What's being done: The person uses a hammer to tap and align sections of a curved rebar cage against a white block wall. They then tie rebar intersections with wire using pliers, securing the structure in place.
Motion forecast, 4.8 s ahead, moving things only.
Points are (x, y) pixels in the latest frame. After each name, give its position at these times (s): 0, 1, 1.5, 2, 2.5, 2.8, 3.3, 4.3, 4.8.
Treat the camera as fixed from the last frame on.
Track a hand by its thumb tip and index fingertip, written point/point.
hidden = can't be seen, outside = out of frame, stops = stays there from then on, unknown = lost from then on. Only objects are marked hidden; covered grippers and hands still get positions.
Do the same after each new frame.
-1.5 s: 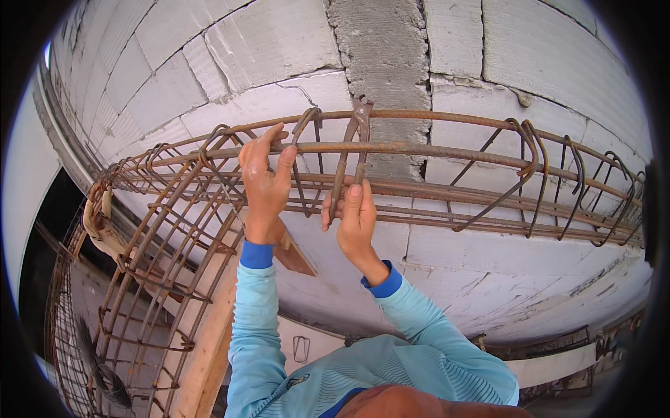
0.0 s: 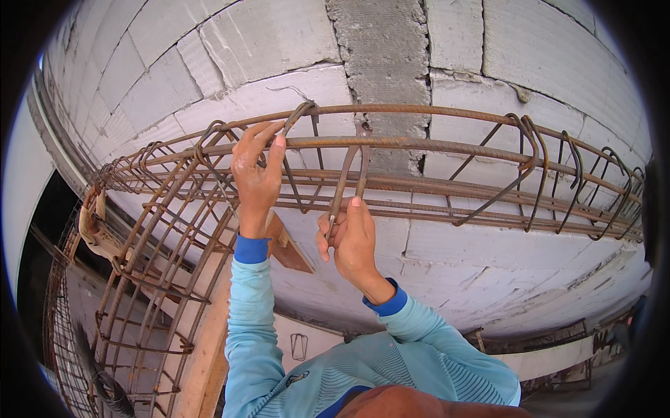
rusty steel pincer pliers: (353, 176) (330, 174) (325, 176) (346, 208) (402, 97) (402, 73) (300, 258) (280, 215) (292, 214)
left hand: (281, 137)/(280, 123) (280, 138)/(279, 126) (279, 138)/(279, 125) (281, 136)/(281, 123) (333, 114)/(314, 116) (336, 115)/(309, 120) (331, 115)/(316, 114) (332, 116)/(315, 116) (332, 112)/(321, 108)
right hand: (357, 190)/(328, 204) (329, 203)/(312, 208) (335, 197)/(316, 209) (352, 230)/(351, 239) (451, 132)/(457, 110) (433, 97)/(435, 81) (299, 281)/(300, 286) (269, 216)/(269, 218) (279, 223)/(278, 228)

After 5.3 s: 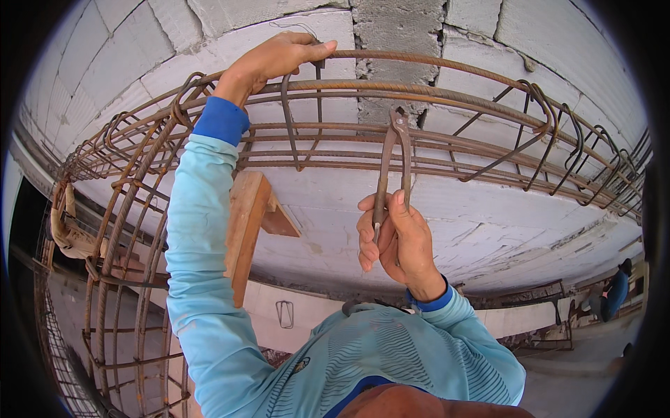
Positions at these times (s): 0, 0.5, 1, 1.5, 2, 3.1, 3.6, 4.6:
rusty steel pincer pliers: (394, 169) (333, 111) (329, 114) (412, 107) (411, 42) (388, 56) (381, 53) (401, 13)
left hand: (338, 47)/(318, 52) (262, 45)/(262, 54) (293, 52)/(279, 57) (306, 59)/(285, 61) (311, 56)/(290, 60) (313, 45)/(291, 70) (312, 43)/(294, 68) (332, 51)/(309, 51)
right hand: (405, 191)/(357, 208) (352, 101)/(307, 127) (348, 113)/(310, 139) (441, 85)/(384, 107) (408, 29)/(375, 54) (424, 72)/(420, 61) (440, 63)/(410, 48) (448, 35)/(422, 13)

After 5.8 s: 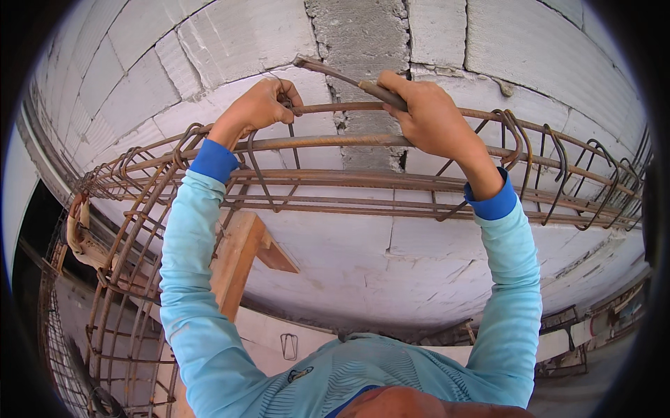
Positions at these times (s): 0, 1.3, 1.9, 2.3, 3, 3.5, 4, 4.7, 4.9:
rusty steel pincer pliers: (356, 83) (360, 82) (352, 54) (345, 54) (354, 90) (355, 76) (350, 62) (334, 101) (324, 81)
short piece of thin tie wire: (278, 84) (285, 91) (284, 91) (284, 89) (290, 76) (282, 79) (286, 74) (256, 87) (260, 90)
left hand: (290, 120)/(297, 109) (289, 81)/(292, 83) (289, 81)/(292, 80) (292, 83)/(292, 78) (277, 76)/(285, 77) (265, 68)/(273, 73) (266, 63)/(277, 70) (242, 51)/(269, 48) (306, 94)/(303, 59)
right hand: (387, 102)/(387, 91) (405, 89)/(383, 79) (394, 33)/(356, 38) (385, 27)/(350, 35) (397, 85)/(387, 71) (366, 82)/(404, 88) (386, 47)/(372, 38) (375, 102)/(368, 88) (364, 75)/(351, 64)

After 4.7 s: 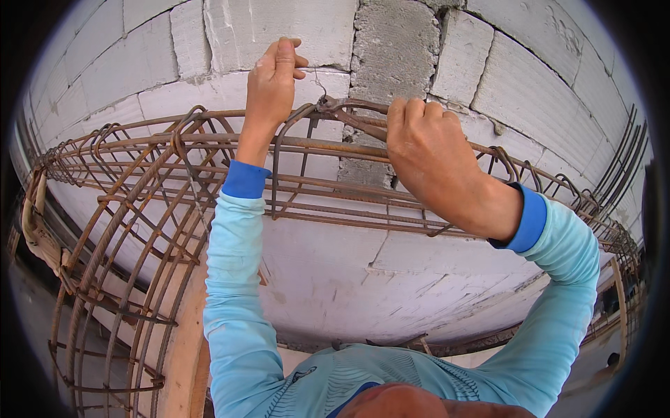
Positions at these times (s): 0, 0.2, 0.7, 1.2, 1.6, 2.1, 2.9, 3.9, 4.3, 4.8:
rusty steel pincer pliers: (375, 118) (371, 97) (385, 62) (268, 76) (403, 97) (412, 125) (419, 126) (421, 148) (425, 152) (427, 151)
short piece of thin tie wire: (319, 84) (322, 89) (331, 91) (341, 93) (350, 95) (345, 107) hidden hidden (326, 126) (319, 89)
left hand: (290, 42)/(306, 49) (352, 105)/(349, 70) (349, 104)/(346, 72) (240, 88)/(247, 91) (254, 89)/(241, 103) (264, 89)/(249, 102) (313, 112)/(318, 115) (314, 99)/(317, 98) (313, 98)/(300, 96) (301, 89)/(288, 98)
right hand: (413, 128)/(411, 114) (409, 102)/(402, 89) (379, 55)/outside (276, 42)/(292, 31) (418, 45)/(425, 60) (447, 99)/(439, 79) (466, 112)/(490, 99) (476, 143)/(479, 135) (469, 142)/(473, 134) (464, 143)/(469, 136)

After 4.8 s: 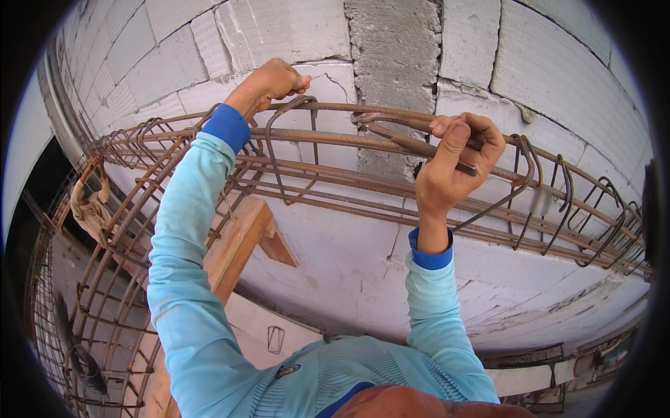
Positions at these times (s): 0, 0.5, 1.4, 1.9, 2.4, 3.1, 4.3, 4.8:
rusty steel pincer pliers: (415, 137) (414, 135) (411, 135) (412, 134) (455, 111) (219, 283) (205, 288) (205, 288)
rectangular rebar stirrup: (292, 149) (292, 149) (292, 149) (292, 149) (292, 149) (292, 149) (297, 149) (305, 145)
short piece of thin tie wire: (331, 80) (254, 78) hidden hidden hidden hidden hidden hidden
left hand: (311, 82)/(302, 91) (256, 85)/(260, 92) (338, 379)/(367, 363) (313, 396)/(346, 391) (338, 375)/(378, 353) (211, 294)/(231, 284) (295, 201)/(286, 194) (294, 199)/(292, 197)
right hand: (457, 126)/(467, 119) (457, 128)/(468, 118) (480, 125)/(483, 123) (483, 124)/(486, 122) (569, 140)/(545, 125) (229, 243)/(229, 234) (316, 93)/(329, 94) (304, 60)/(311, 65)

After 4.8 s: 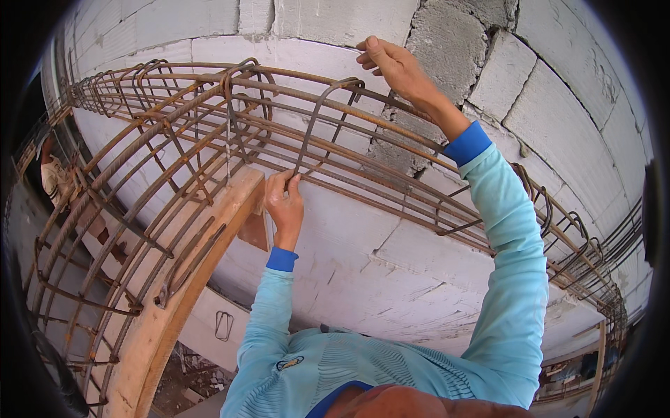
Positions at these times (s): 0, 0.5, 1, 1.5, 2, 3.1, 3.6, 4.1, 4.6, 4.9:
rusty steel pincer pliers: (189, 261) (189, 261) (189, 261) (189, 261) (189, 261) (189, 261) (189, 261) (188, 263) (192, 276) (232, 231)
rectangular rebar stirrup: (326, 125) (306, 127) (312, 125) (312, 119) (313, 123) (312, 125) (337, 120) (333, 125) (335, 121) (336, 116)
left hand: (296, 177)/(294, 175) (295, 180)/(292, 176) (297, 179)/(293, 176) (299, 170)/(291, 159) (275, 125)/(277, 117) (297, 85)/(299, 80) (361, 109)/(327, 87) (358, 107)/(324, 84) (354, 108)/(322, 86) (351, 108)/(323, 87)
right hand: (366, 46)/(359, 52) (262, 41)/(278, 52) (321, 67)/(325, 80) (322, 62)/(331, 82) (341, 66)/(345, 71) (337, 86)/(334, 71) (354, 62)/(343, 41) (212, 252)/(194, 238) (217, 264)/(202, 252) (287, 256)/(284, 233)

